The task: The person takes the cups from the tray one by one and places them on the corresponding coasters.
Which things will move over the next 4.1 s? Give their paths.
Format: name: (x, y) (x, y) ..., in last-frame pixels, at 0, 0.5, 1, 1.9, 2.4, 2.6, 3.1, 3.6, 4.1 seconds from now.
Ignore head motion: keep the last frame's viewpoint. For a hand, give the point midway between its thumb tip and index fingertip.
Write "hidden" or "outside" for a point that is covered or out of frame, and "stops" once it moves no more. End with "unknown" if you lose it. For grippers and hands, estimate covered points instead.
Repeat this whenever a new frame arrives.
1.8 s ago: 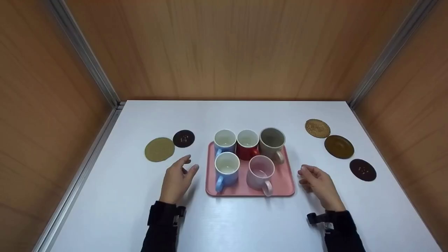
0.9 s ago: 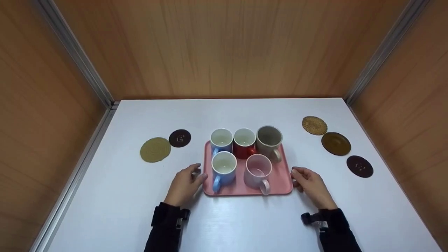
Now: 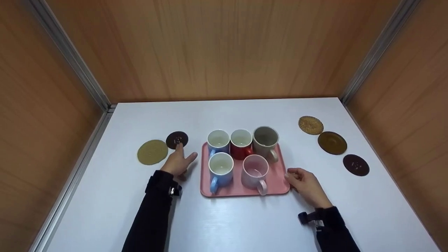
small dark brown coaster: (177, 140) (182, 134) (194, 127) (191, 125) stops
left hand: (184, 148) (186, 147) (197, 138) (196, 136) (196, 136) (196, 136) (196, 136) (195, 137) (196, 140)

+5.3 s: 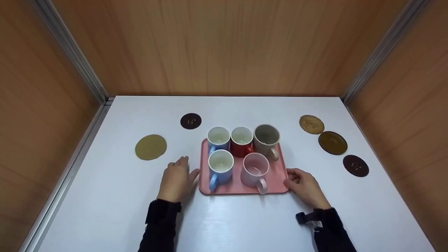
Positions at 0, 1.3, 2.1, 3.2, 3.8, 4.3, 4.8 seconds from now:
olive green coaster: (150, 147) (150, 147) (150, 147) (149, 141) (150, 135) (152, 125) (170, 116)
left hand: (189, 165) (171, 172) (173, 169) (165, 150) (163, 145) (161, 136) unknown

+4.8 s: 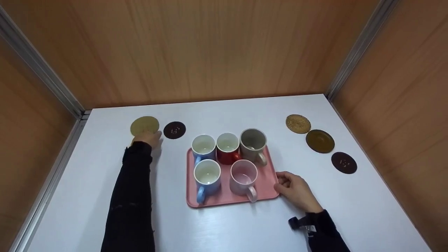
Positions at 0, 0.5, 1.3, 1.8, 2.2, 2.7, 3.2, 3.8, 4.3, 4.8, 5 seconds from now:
olive green coaster: (152, 126) (170, 115) (196, 117) (202, 118) stops
right hand: (272, 180) (271, 180) (272, 180) (272, 180) (272, 180) (272, 180) (272, 181) (273, 180) (273, 180) (276, 176) (280, 172)

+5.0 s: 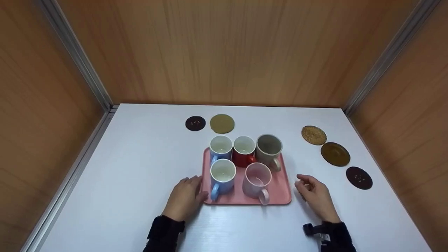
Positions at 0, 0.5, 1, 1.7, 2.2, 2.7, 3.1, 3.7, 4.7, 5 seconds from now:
patterned tan coaster: (314, 135) (314, 135) (314, 135) (314, 135) (314, 135) (314, 135) (314, 135) (313, 134) (288, 130) (278, 130)
right hand: (293, 180) (298, 179) (294, 181) (292, 181) (290, 180) (298, 168) (300, 157) (297, 152) (279, 148) (274, 142)

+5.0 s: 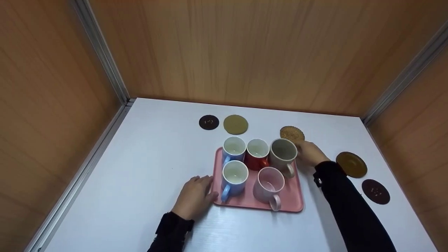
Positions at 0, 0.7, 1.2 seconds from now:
patterned tan coaster: (292, 135) (274, 134) (277, 130)
right hand: (288, 147) (280, 141) (279, 141)

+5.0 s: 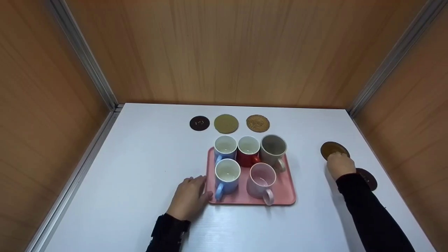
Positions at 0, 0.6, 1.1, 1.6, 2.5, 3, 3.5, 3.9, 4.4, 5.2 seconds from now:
glossy amber-brown coaster: (335, 153) (319, 147) (315, 145) (309, 143) (305, 141) stops
right hand: (331, 163) (316, 156) (312, 155) (307, 151) (303, 146) (302, 146) (302, 147) (314, 159) (338, 177) (349, 190)

